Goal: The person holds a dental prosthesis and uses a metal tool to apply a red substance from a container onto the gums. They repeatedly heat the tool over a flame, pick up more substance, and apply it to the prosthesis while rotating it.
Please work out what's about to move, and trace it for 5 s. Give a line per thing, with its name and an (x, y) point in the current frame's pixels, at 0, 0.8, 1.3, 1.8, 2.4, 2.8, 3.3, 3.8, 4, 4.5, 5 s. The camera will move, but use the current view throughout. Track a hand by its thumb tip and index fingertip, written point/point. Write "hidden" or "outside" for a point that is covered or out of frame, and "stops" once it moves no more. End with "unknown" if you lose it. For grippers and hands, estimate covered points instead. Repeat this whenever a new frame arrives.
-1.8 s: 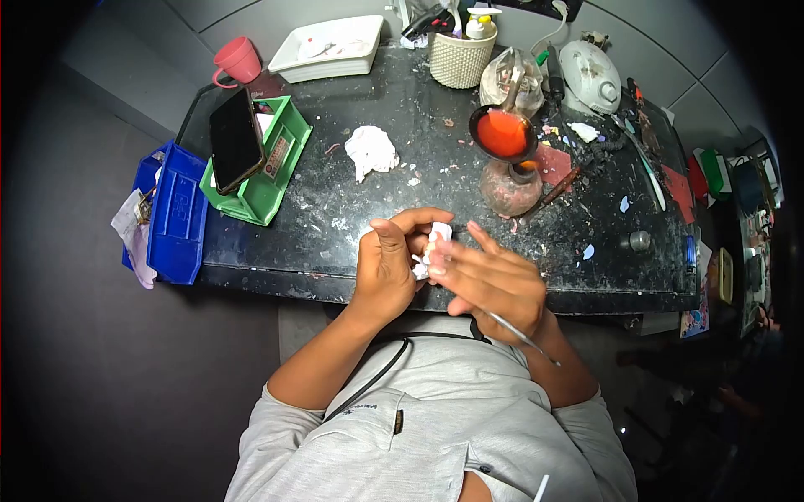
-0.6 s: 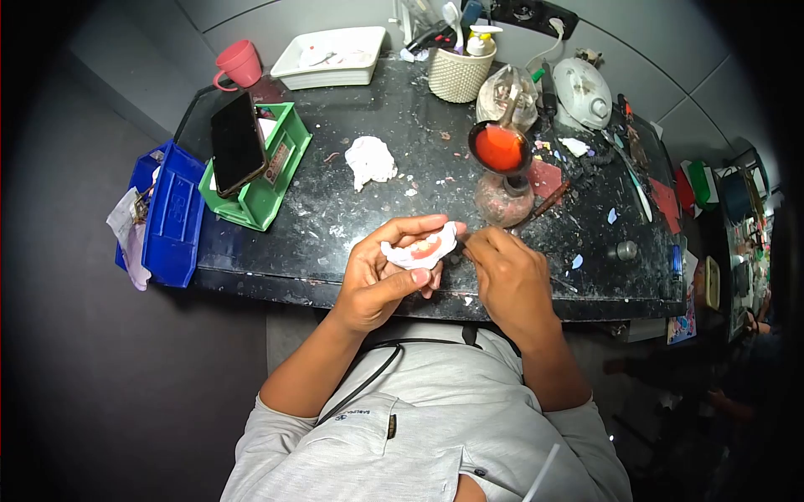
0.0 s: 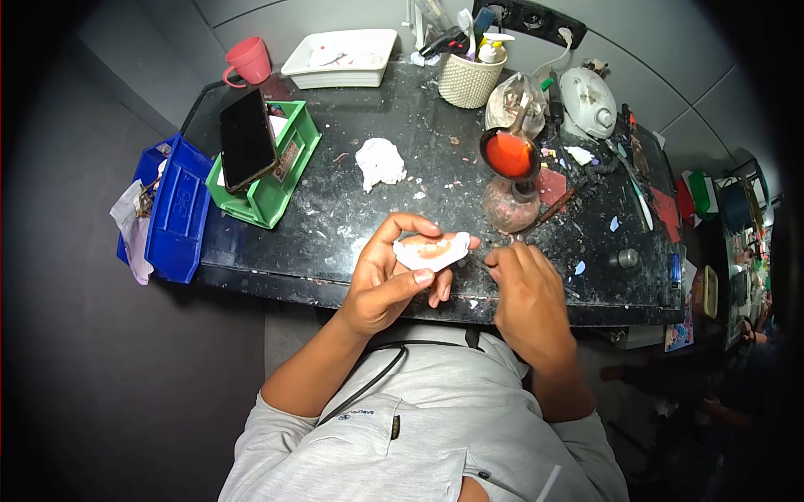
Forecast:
white dental cast with red wax gums: (432, 251) (456, 263) (447, 267) (447, 268) (459, 270) (447, 272) (449, 269) (449, 269) (446, 269) (444, 267) (452, 268)
flat-handled metal scalpel: hidden (552, 299) (529, 344) (529, 344) (560, 302) (521, 346) (512, 344) (513, 342) (519, 340) (521, 336) (526, 318)
left hand: (427, 273)/(432, 227) (448, 281)/(448, 239) (452, 289)/(445, 250) (449, 287)/(446, 251) (456, 292)/(454, 258) (452, 294)/(446, 260) (454, 292)/(450, 263) (454, 289)/(450, 261) (454, 288)/(449, 259) (450, 286)/(447, 248) (454, 287)/(445, 247)
right hand: (503, 277)/(497, 268) (514, 292)/(523, 273) (477, 297)/(478, 288) (477, 295)/(480, 283) (515, 274)/(518, 264) (468, 300)/(476, 286) (463, 300)/(469, 286) (466, 294)/(469, 281) (468, 291)/(469, 278) (473, 285)/(472, 275) (487, 278)/(488, 265)

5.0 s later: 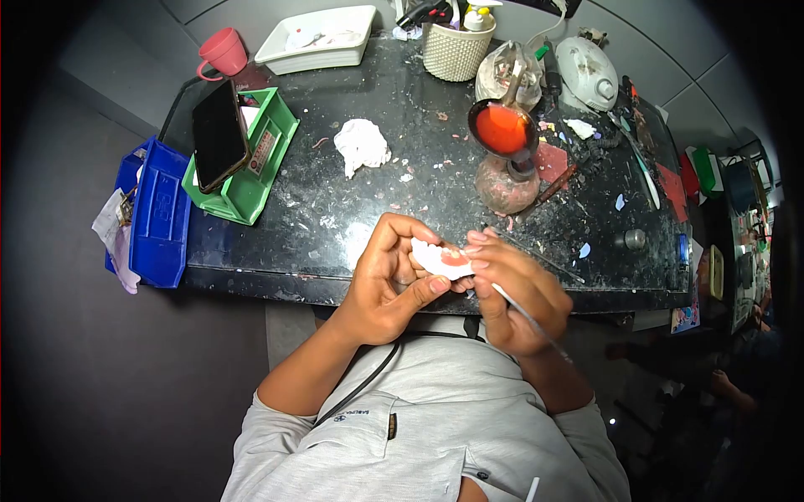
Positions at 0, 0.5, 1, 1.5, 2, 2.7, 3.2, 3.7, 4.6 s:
white dental cast with red wax gums: (442, 260) (433, 259) (452, 260) (439, 250) (440, 250) (441, 253) (441, 252) (429, 257) (421, 272)
flat-handled metal scalpel: (525, 315) (511, 329) (551, 305) (510, 335) (513, 320) (519, 318) (517, 315) (576, 279) (502, 313)
left hand: (445, 280)/(433, 236) (441, 279)/(426, 240) (440, 268)/(445, 224) (442, 269)/(426, 236) (445, 272)/(425, 245) (446, 277)/(418, 253) (445, 277)/(417, 253) (397, 223)/(433, 218) (428, 311)/(464, 237)
right hand: (481, 271)/(481, 256) (465, 278)/(461, 266) (502, 262)/(505, 249) (466, 279)/(467, 263) (467, 278)/(470, 262) (471, 279)/(473, 269) (470, 278)/(469, 266) (533, 280)/(530, 261) (457, 280)/(457, 269)

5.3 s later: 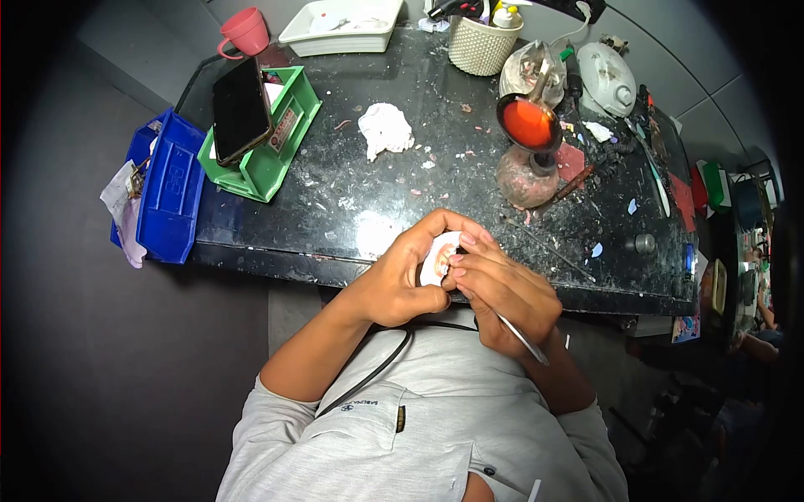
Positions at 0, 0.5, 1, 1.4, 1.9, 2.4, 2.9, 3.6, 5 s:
white dental cast with red wax gums: (438, 259) (440, 258) (440, 259) (441, 259) (442, 249) (417, 200) (382, 178) (363, 152) (421, 257)
flat-handled metal scalpel: (516, 333) (524, 329) (535, 325) (529, 328) (573, 341) (645, 219) (668, 246) stops
round wax-covered spirit lamp: (528, 177) (528, 177) (528, 177) (528, 177) (528, 177) (528, 177) (527, 178) (448, 219) (444, 216)
left hand: (443, 299)/(480, 239) (442, 296)/(478, 238) (441, 293)/(480, 236) (444, 297)/(479, 242) (450, 291)/(472, 222) (427, 223)/(412, 163) (376, 191)/(361, 145) (358, 167)/(343, 130) (419, 281)/(407, 233)
right hand: (465, 278)/(465, 270) (472, 272)/(473, 263) (470, 277)/(470, 272) (467, 279)/(468, 274) (482, 291)/(482, 280) (593, 227)/(607, 241) (514, 211)/(558, 172) (448, 266)/(501, 220) (486, 287)/(492, 268)

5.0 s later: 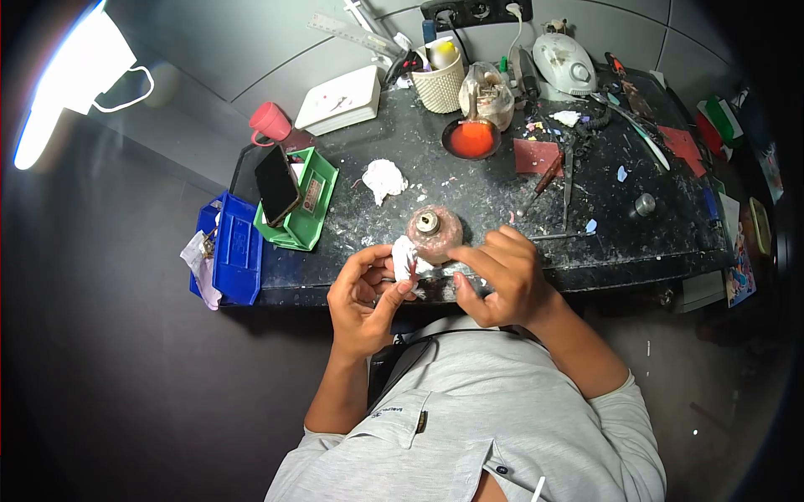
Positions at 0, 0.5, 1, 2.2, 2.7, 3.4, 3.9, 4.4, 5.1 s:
white dental cast with red wax gums: (406, 262) (400, 253) (407, 275) (407, 289) (408, 291) (383, 243) (390, 205) (401, 211) (370, 219)
flat-handled metal scalpel: (567, 186) (567, 186) (526, 179) (303, 262) (309, 267) (461, 225) (533, 231) stops
blue lighter: hidden (595, 238) (710, 204) stops
left hand: (408, 280)/(393, 247) (391, 257)/(387, 224) (392, 276)/(402, 243) (397, 289)/(413, 257) (397, 288)/(414, 257) (380, 262)/(358, 219) (395, 229)/(373, 194) (400, 233)/(385, 200) (345, 222)/(347, 196)
right hand: (463, 276)/(460, 259) (562, 226)/(577, 227) (572, 213)/(581, 214) (438, 292)/(428, 279) (430, 290)/(424, 279) (529, 226)/(523, 218) (533, 233)/(527, 231) unknown

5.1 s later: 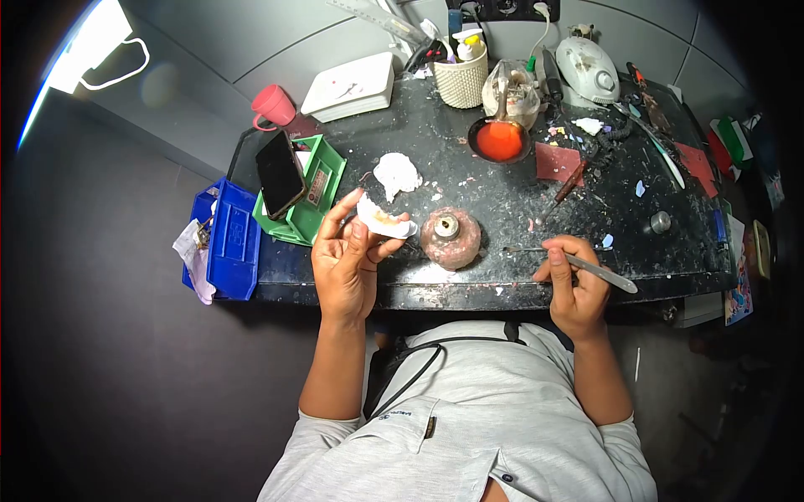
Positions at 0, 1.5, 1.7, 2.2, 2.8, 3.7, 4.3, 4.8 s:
white dental cast with red wax gums: (386, 220) (393, 217) (390, 220) (418, 208) (432, 211) (392, 241) (389, 223) (422, 225)
left hand: (359, 222)/(360, 191) (371, 229)/(363, 194) (359, 226)/(363, 200) (399, 236)/(393, 212) (408, 244)/(412, 226) (352, 243)/(371, 223) (372, 253)/(359, 232) (398, 257)/(403, 248)

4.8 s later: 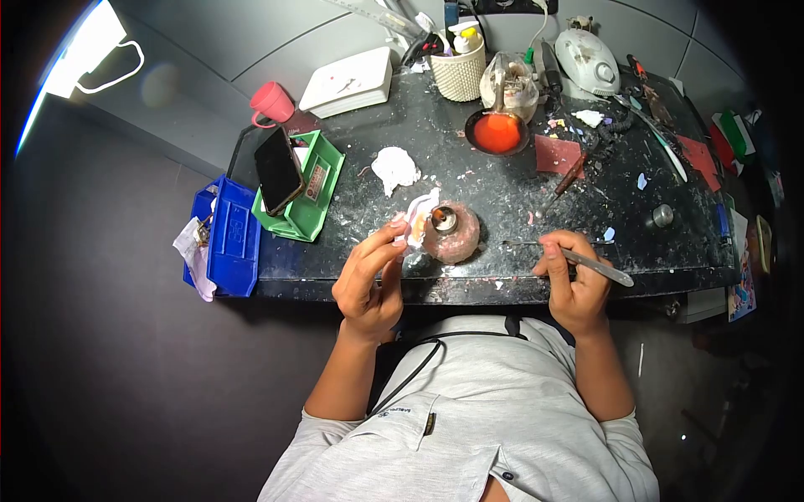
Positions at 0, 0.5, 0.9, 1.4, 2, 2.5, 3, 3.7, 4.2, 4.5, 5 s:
white dental cast with red wax gums: (420, 218) (409, 215) (388, 206) (416, 209) (387, 233) (397, 276) (411, 328) (406, 334) (388, 221) (412, 198) (419, 204)
left hand: (396, 252)/(400, 242) (398, 247)/(388, 233) (376, 238)/(362, 223) (403, 242)/(400, 229) (355, 258)/(350, 232) (340, 283)/(353, 245) (345, 326)/(366, 279) (333, 318)/(361, 277) (371, 231)/(363, 201) (400, 214)/(400, 185) (406, 225)/(407, 198)

